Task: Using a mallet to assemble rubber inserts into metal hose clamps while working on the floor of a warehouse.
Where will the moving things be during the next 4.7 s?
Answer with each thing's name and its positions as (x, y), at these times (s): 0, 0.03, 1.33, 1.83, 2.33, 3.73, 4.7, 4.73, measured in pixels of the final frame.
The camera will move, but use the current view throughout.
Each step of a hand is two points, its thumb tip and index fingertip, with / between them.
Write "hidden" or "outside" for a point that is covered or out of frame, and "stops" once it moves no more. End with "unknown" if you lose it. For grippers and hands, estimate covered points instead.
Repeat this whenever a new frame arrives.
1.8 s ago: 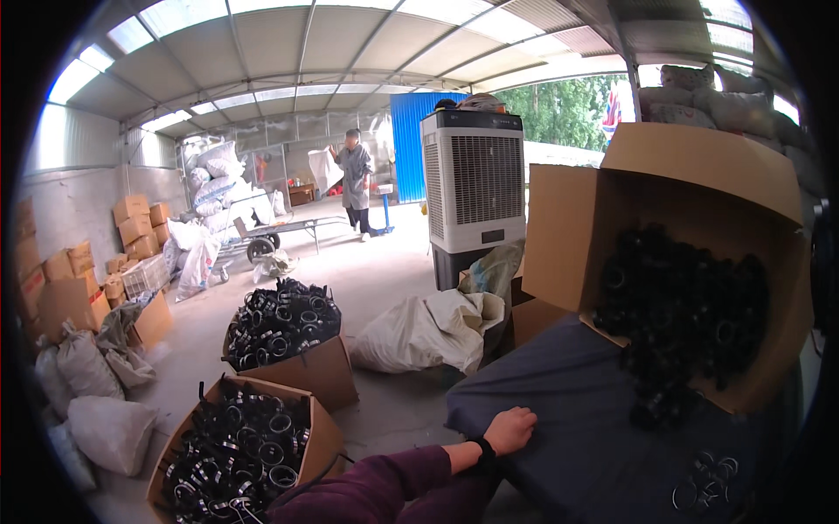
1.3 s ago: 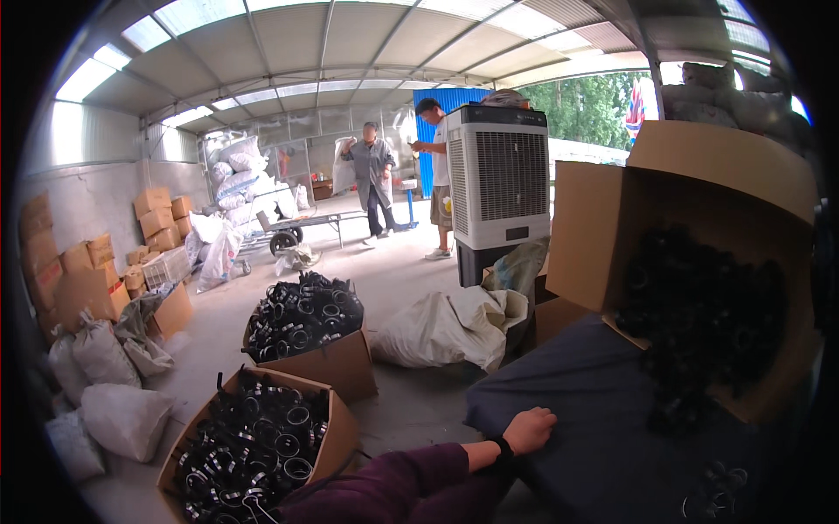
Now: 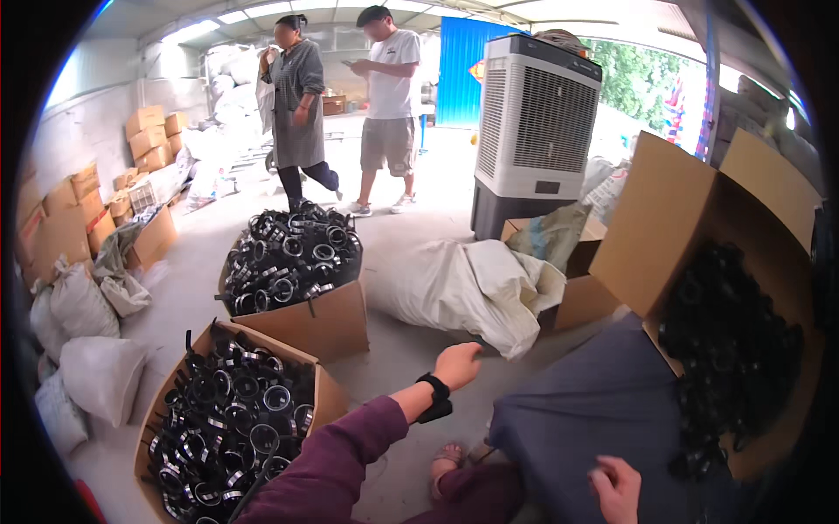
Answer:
left hand: (484, 363)/(486, 354) (471, 360)/(473, 349) (488, 478)/(480, 458) (446, 459)/(439, 442) (453, 457)/(448, 448) (474, 472)/(473, 451) (133, 328)/(127, 329) (154, 333)/(150, 335)
right hand: (596, 481)/(597, 469) (588, 461)/(591, 448) (523, 376)/(529, 375) unknown

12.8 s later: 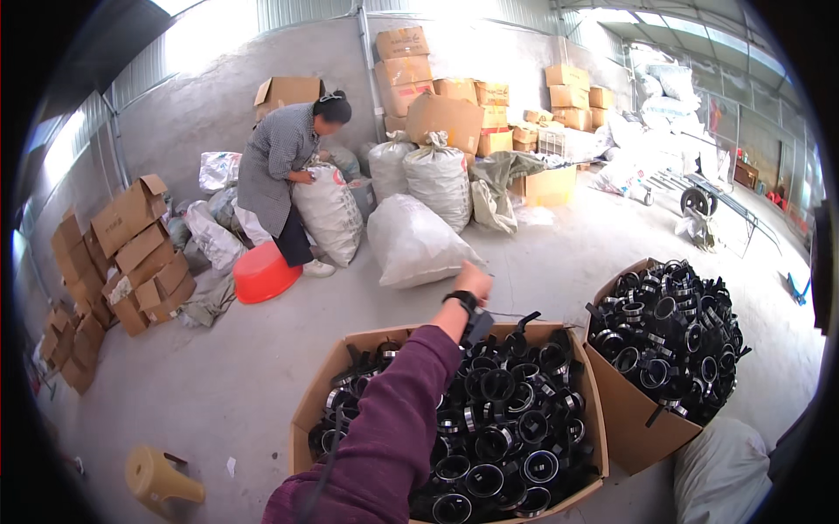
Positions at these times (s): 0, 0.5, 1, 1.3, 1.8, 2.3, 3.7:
left hand: (477, 279)/(460, 266) (637, 404)/(648, 383) outside outside outside outside outside

